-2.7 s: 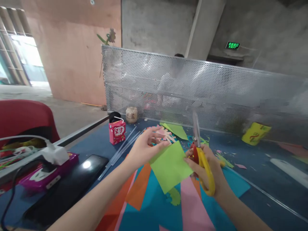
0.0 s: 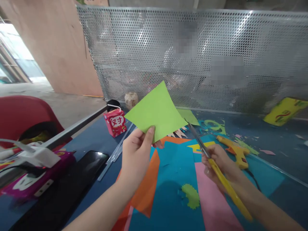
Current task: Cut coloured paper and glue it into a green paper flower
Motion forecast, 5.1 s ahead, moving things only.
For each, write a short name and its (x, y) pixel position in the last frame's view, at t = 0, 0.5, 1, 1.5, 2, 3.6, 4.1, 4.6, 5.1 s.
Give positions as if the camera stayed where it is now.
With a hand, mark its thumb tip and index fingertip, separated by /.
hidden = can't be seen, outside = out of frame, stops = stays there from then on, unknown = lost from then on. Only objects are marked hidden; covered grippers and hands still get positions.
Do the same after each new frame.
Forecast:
light green paper square: (156, 115) (167, 119) (167, 128) (171, 128) (169, 130) (172, 132) stops
left hand: (155, 128)/(159, 136) (162, 133)/(165, 144) (162, 137)/(162, 142) (171, 139)/(169, 149) (171, 140)/(171, 156) (175, 147)/(174, 164) (175, 147)/(175, 167) (175, 147)/(174, 167) (176, 147)/(178, 164)

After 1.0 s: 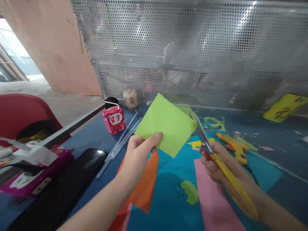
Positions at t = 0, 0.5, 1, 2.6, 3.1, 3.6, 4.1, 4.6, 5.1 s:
scissors with yellow and red handles: (217, 160) (215, 165) (213, 165) stops
light green paper square: (166, 125) (170, 125) (168, 127) (171, 129) (172, 129) (172, 129) (172, 131) (176, 134) (167, 127)
left hand: (161, 134)/(160, 139) (170, 137)/(167, 147) (170, 137)/(169, 153) (174, 144)/(173, 161) (174, 144)/(173, 164) (174, 144)/(172, 164) (175, 144)/(177, 161) (180, 147)/(182, 165) (171, 140)/(176, 155)
right hand: (201, 157)/(204, 159) (207, 159)/(202, 160) (206, 167)/(202, 163) (203, 158)/(203, 166) unknown

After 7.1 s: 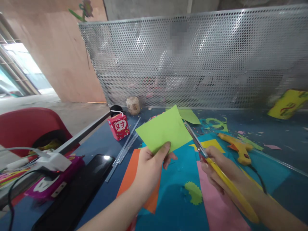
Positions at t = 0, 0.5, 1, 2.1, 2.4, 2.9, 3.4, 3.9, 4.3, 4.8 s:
scissors with yellow and red handles: (211, 163) (211, 164) (212, 164) (214, 164) (215, 165) (217, 165) (217, 166) (218, 163) (218, 162) (220, 157)
light green paper square: (165, 132) (166, 132) (168, 133) (173, 136) (177, 138) (180, 140) (182, 143) (182, 143) (177, 133) (175, 131)
left hand: (171, 143)/(174, 158) (172, 144)/(176, 160) (174, 146)/(177, 161) (179, 148)/(180, 166) (181, 150)/(181, 169) (182, 153)/(182, 170) (184, 155)/(185, 175) (183, 154)/(181, 165) (176, 145)/(171, 148) (166, 138)/(163, 142)
right hand: (196, 162)/(207, 166) (196, 161)/(205, 167) (198, 159)/(207, 166) (199, 158)/(208, 167) (198, 156)/(204, 163) (197, 158)/(204, 163) (208, 154)/(207, 164) (207, 147)/(211, 168) (209, 146)/(212, 162) (206, 151)/(210, 153)

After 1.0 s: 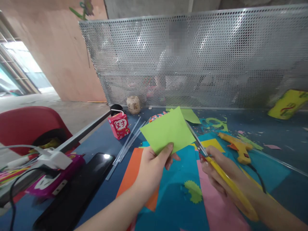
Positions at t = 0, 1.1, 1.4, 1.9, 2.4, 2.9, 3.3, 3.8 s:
scissors with yellow and red handles: (212, 163) (214, 163) (215, 164) (216, 164) (217, 164) (218, 162) (218, 161) (220, 156)
light green paper square: (168, 132) (174, 135) (178, 137) (180, 139) (182, 142) (182, 142) (177, 132) (175, 130)
left hand: (174, 144)/(177, 160) (180, 147)/(180, 164) (181, 149)/(182, 168) (182, 151)/(182, 169) (184, 153)/(185, 174) (183, 153)/(181, 164) (176, 144)/(171, 147) (166, 137)/(163, 141)
right hand: (198, 157)/(207, 165) (199, 157)/(207, 166) (198, 155)/(204, 162) (197, 156)/(204, 162) (208, 153)/(207, 163) (207, 146)/(211, 167) (209, 145)/(212, 161) (206, 150)/(210, 152)

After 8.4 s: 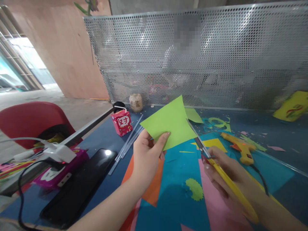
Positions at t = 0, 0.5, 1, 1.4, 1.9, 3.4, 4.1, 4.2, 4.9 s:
scissors with yellow and red handles: (213, 164) (213, 164) (213, 163) (213, 162) (214, 162) (220, 164) (220, 160) (224, 156) (218, 155)
light green paper square: (170, 124) (173, 126) (176, 128) (177, 129) (180, 131) (190, 144) (185, 141) (172, 131) (172, 155)
left hand: (168, 133)/(163, 135) (171, 134)/(166, 134) (174, 136)/(169, 137) (175, 136)/(170, 136) (177, 139)/(172, 135) (186, 149)/(182, 147) (175, 140)/(176, 139) (164, 135)/(165, 132) (170, 151)/(171, 141)
right hand: (200, 160)/(208, 166) (199, 160)/(209, 165) (199, 159)/(206, 163) (198, 159)/(207, 163) (200, 157)/(207, 159) (200, 159)/(206, 160) (206, 150)/(210, 155) (210, 144)/(212, 153) (204, 150)/(207, 154)

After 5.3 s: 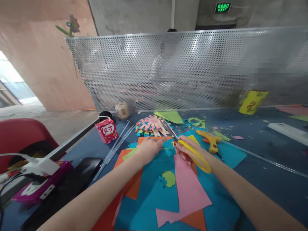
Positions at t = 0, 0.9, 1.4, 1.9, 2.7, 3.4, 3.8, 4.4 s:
scissors with yellow and red handles: (185, 146) (185, 143) (189, 140) (189, 139) (189, 144) (188, 145) (181, 151) (183, 150)
light green paper square: (130, 154) (130, 154) (130, 154) (130, 154) (130, 154) (130, 154) (141, 158) (141, 156)
left hand: (161, 147)/(166, 139) (163, 143)/(163, 132) (163, 143)/(165, 132) (168, 152)/(165, 137) (169, 125)/(168, 123) (178, 116)/(177, 113) (143, 155)/(140, 138) (137, 146)/(136, 142)
right hand: (171, 143)/(178, 148) (175, 137)/(175, 149) (182, 134)/(182, 146) (180, 134)/(183, 145) (178, 144)/(181, 140) (177, 146)/(182, 139) (172, 152)/(176, 147) (173, 148)/(178, 145)

